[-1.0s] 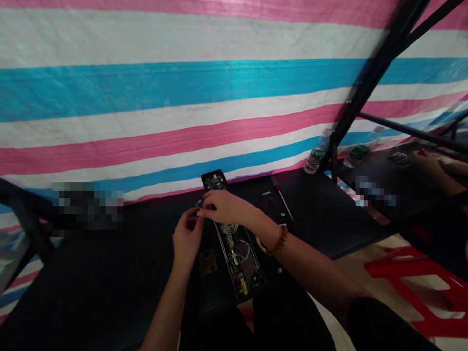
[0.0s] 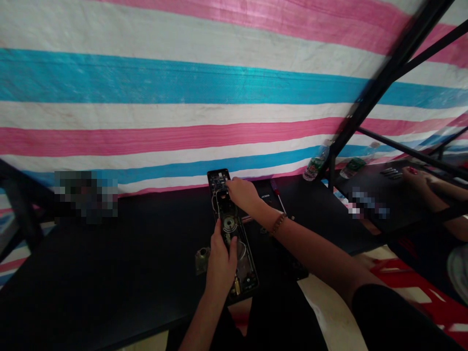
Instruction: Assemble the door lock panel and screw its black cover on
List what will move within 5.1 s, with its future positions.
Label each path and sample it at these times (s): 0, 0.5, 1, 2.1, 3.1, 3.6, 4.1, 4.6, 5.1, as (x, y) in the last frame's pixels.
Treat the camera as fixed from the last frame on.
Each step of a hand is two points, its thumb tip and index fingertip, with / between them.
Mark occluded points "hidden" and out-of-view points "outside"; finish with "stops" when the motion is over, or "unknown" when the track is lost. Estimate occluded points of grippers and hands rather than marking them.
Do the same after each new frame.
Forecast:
white connector cable: (263, 229) (275, 224) (285, 235) (281, 236) (273, 225) stops
right hand: (229, 189)/(227, 190) (240, 165)/(237, 165) (264, 186)/(264, 186) (267, 212)/(264, 204) (272, 225)/(272, 224) (253, 236)/(251, 228) (256, 238)/(248, 232) (251, 239)/(248, 234) (251, 240)/(246, 238)

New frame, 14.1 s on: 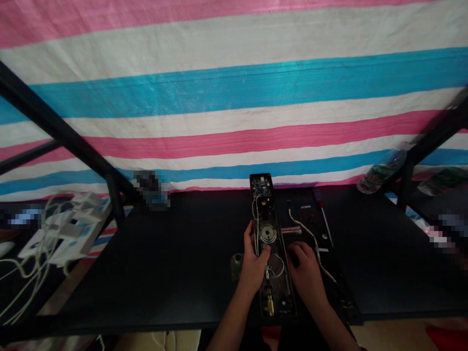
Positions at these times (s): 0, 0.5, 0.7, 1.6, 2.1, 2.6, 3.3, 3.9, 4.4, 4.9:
left hand: (268, 243)/(253, 222) (271, 247)/(253, 222) (271, 247)/(253, 222) (275, 254)/(253, 222) (275, 256)/(254, 222) (275, 255)/(253, 222) (274, 255)/(254, 222) (275, 255)/(253, 223) (275, 252)/(254, 223) (274, 248)/(253, 222)

